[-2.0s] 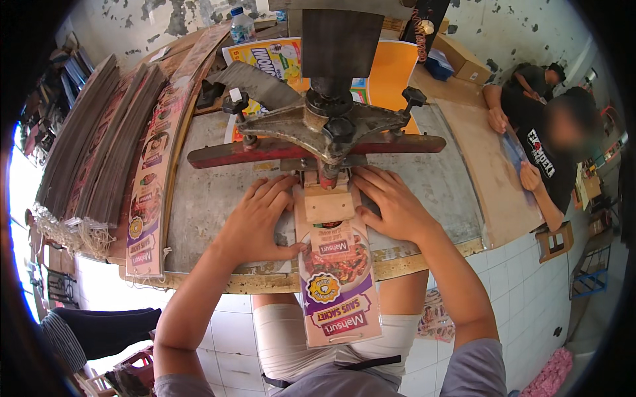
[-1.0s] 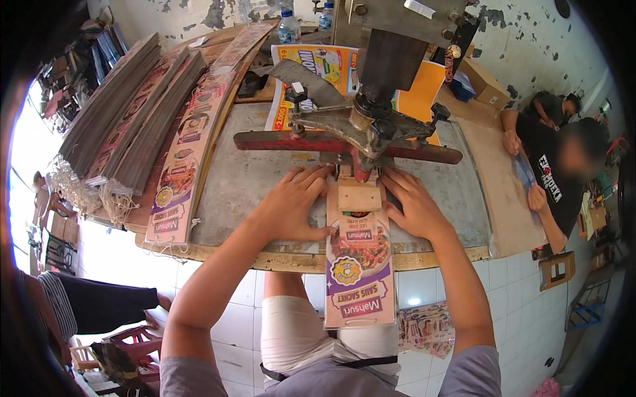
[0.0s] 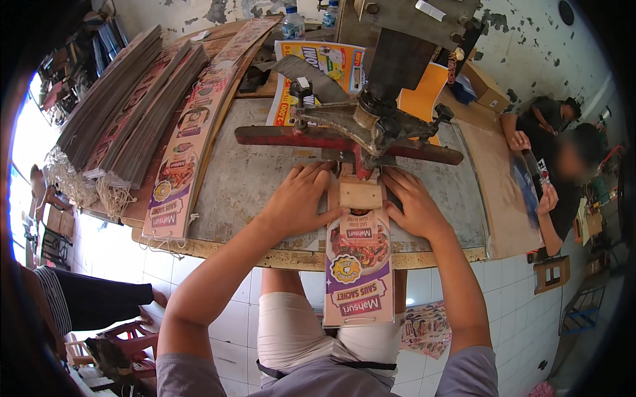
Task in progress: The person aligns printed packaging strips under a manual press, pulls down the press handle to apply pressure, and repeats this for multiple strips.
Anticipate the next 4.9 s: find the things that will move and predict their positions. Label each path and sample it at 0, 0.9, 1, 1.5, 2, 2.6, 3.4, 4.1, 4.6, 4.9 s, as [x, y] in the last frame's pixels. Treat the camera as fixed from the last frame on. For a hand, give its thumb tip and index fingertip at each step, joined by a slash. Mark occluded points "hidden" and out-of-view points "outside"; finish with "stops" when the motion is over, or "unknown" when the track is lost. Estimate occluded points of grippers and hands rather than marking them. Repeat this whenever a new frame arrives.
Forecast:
small wooden block with metal plate: [360, 192] [367, 242] [385, 257] [514, 198] stops
left hand: [344, 211]/[324, 182] [332, 286]/[329, 257] [311, 298]/[310, 279] [261, 264]/[241, 241] [260, 266]/[240, 244] unknown
right hand: [386, 204]/[385, 176] [374, 268]/[381, 233] [392, 281]/[398, 253] [510, 207]/[518, 201] [509, 208]/[518, 202] [509, 208]/[517, 202] [510, 209]/[518, 202] [510, 209]/[518, 202] [505, 221]/[514, 215] [437, 267]/[442, 255]

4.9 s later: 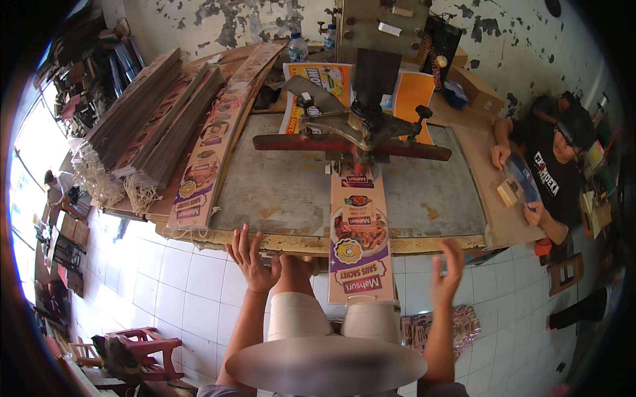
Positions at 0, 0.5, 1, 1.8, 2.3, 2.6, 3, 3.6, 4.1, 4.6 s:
pink Mahsuri printed packaging strip: [359, 220] [357, 221] [358, 221] [359, 224] [363, 224] [363, 216] [364, 219] [360, 192] [353, 175] [356, 178]
left hand: [275, 253]/[257, 232] [330, 299]/[323, 270] [263, 115]/[265, 110] [309, 128]/[313, 121] [314, 125]/[320, 118] [314, 121]/[320, 114] [314, 118]/[321, 110] [331, 84]/[331, 75] [278, 117]/[274, 113] [338, 229]/[333, 197]
right hand: [436, 256]/[440, 245] [382, 281]/[391, 254] [376, 299]/[384, 263] [375, 314]/[383, 278] [389, 306]/[391, 272] [390, 295]/[392, 268] [387, 300]/[391, 272] [381, 266]/[385, 240] [372, 251]/[379, 223] [364, 250]/[375, 209]

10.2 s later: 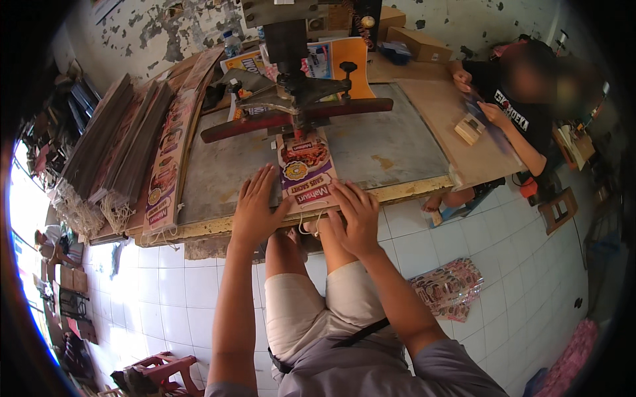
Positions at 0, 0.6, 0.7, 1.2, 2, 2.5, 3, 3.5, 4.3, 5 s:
small wooden block with metal plate: [469, 129] [469, 129] [469, 129] [469, 129] [469, 129] [469, 129] [469, 133] [433, 144] [306, 157] [304, 150]
pink Mahsuri printed packaging strip: [302, 146] [304, 147] [304, 147] [304, 147] [301, 158] [299, 156] [305, 152] [308, 152] [303, 143] [313, 177]
left hand: [288, 198]/[271, 167] [288, 231]/[273, 202] [287, 233]/[272, 205] [290, 233]/[278, 208] [307, 231]/[293, 208] [297, 235]/[290, 208] [326, 238]/[321, 205] [333, 238]/[332, 205] stops
right hand: [330, 212]/[334, 187] [337, 222]/[341, 197] [335, 223]/[338, 199] [345, 213]/[343, 196] [301, 64]/[296, 53] [404, 88]/[406, 78] [469, 146]/[472, 134] [444, 167]/[447, 154] [323, 181]/[313, 167] [315, 173]/[309, 157]

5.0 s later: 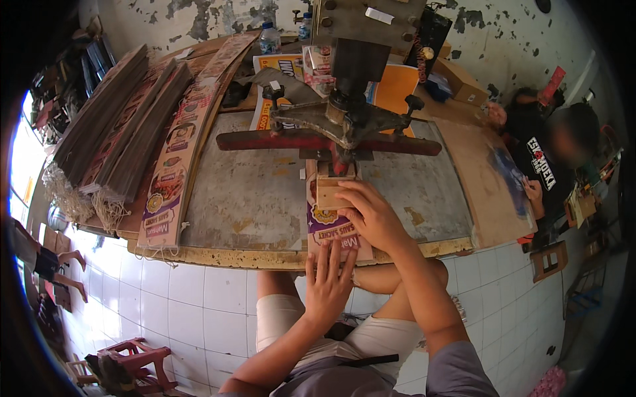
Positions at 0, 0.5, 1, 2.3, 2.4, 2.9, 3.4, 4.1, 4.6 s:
left hand: [345, 278]/[350, 251] [345, 279]/[351, 252] [344, 281]/[351, 253] [306, 222]/[297, 201] [305, 221]/[298, 200] [305, 222]/[295, 201] [303, 221]/[296, 201] [313, 238]/[301, 195] [313, 238]/[299, 194]
right hand: [342, 213]/[340, 195] [343, 211]/[346, 194] [346, 212]/[350, 196] [359, 206]/[360, 182] [358, 206]/[359, 181] [358, 207]/[358, 180] [357, 207]/[360, 173] [356, 207]/[358, 172] [357, 190]/[363, 162]

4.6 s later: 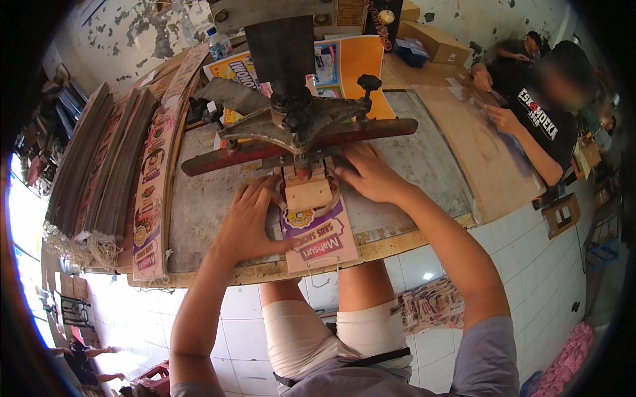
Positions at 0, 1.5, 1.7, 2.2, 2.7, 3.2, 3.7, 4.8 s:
small wooden block with metal plate: [307, 190] [307, 190] [307, 190] [307, 190] [307, 190] [307, 202] [481, 171] [500, 168]
pink Mahsuri printed packaging strip: [313, 211] [311, 208] [311, 209] [316, 208] [324, 207] [310, 176] stops
left hand: [295, 242]/[272, 200] [296, 242]/[273, 199] [297, 242]/[272, 200] [297, 241]/[275, 198] [300, 237]/[279, 203] [302, 255]/[291, 232] [244, 307]/[225, 295] [242, 276]/[207, 275]
right hand: [336, 181]/[339, 149] [328, 159]/[330, 140] [328, 158]/[330, 143] [333, 159]/[342, 143] [351, 209]/[352, 184] [329, 223]/[327, 192] [478, 190]/[488, 173] [450, 230]/[447, 206]

